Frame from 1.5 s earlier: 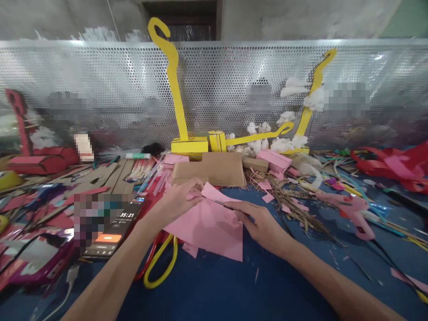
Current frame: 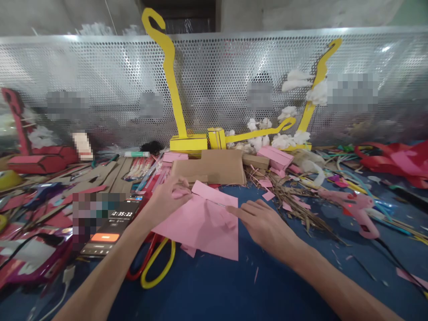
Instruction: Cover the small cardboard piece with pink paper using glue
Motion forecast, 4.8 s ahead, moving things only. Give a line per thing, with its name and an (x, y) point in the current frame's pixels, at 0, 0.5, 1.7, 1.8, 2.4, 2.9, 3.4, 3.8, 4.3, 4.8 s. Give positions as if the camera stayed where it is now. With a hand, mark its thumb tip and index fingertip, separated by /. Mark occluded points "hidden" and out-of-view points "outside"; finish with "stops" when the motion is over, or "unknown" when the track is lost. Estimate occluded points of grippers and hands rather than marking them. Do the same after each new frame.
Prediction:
thin craft knife: (224, 206) (225, 206) (227, 206) (232, 208) (234, 210) (226, 205) (227, 205) (228, 207) (230, 207) (231, 204)

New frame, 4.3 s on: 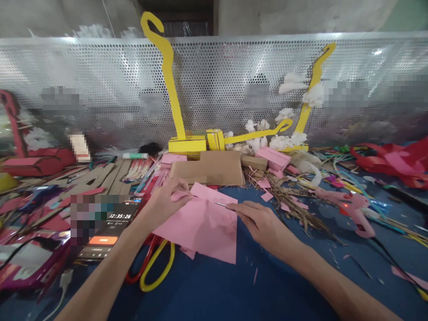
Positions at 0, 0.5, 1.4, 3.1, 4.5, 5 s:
left hand: (190, 195)/(187, 192) (190, 196)/(187, 191) (191, 195)/(189, 193) (198, 191)/(194, 200) (187, 190)/(184, 197) (187, 191)/(183, 200)
right hand: (243, 211)/(227, 207) (245, 209)/(229, 205) (247, 213)/(232, 208) (247, 218)/(231, 213) stops

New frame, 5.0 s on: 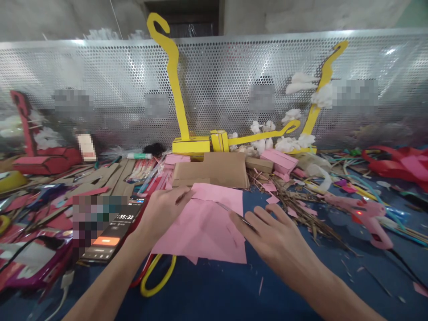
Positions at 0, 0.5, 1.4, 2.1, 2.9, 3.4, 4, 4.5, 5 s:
pink paper sheet: (203, 232) (201, 231) (198, 229) (196, 228) (202, 241) stops
pink paper strip: (217, 195) (217, 195) (212, 192) (211, 192) (212, 192) (237, 199) (243, 197) (246, 205) (241, 200)
small folded cardboard piece: (190, 182) (190, 182) (190, 182) (190, 182) (190, 182) (192, 185) (193, 188) (216, 193) (227, 190)
thin craft knife: (237, 216) (241, 217) (242, 212) (249, 209) (252, 209) hidden hidden hidden (295, 235)
left hand: (190, 193)/(186, 203) (189, 193)/(182, 204) (185, 191)/(182, 197) (182, 190)/(180, 194) (192, 193)/(192, 196) unknown
right hand: (254, 225)/(232, 213) (256, 225)/(233, 212) (262, 223)/(240, 212) (272, 219)/(250, 210) (248, 207)/(247, 188) (243, 203)/(242, 209) (244, 203)/(238, 203) (242, 209)/(239, 214) (241, 206)/(237, 208)

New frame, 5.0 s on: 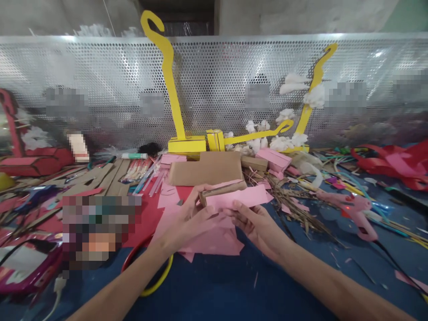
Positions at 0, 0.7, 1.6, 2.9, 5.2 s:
pink paper strip: (237, 198) (227, 194) (225, 196) (223, 201) (213, 201)
small folded cardboard piece: (223, 188) (224, 205) (224, 210) (220, 216) (201, 207)
pink hot glue gun: (351, 207) (351, 207) (351, 207) (351, 207) (366, 208)
left hand: (215, 207)/(214, 192) (205, 198)/(205, 189) (209, 200)/(208, 191) (206, 198)/(201, 186) (205, 195)/(203, 190)
right hand: (237, 203)/(233, 206) (248, 194)/(251, 200) (246, 195)/(243, 197) (237, 205)/(236, 196) (364, 219)/(360, 235)

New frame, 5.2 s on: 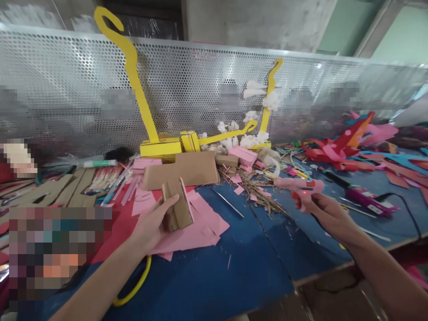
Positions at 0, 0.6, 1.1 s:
pink paper strip: (187, 200) (204, 214) (204, 214)
pink hot glue gun: (302, 188) (226, 181) (212, 185)
right hand: (301, 197)/(301, 209) (230, 191)/(231, 200) (217, 193)/(236, 203)

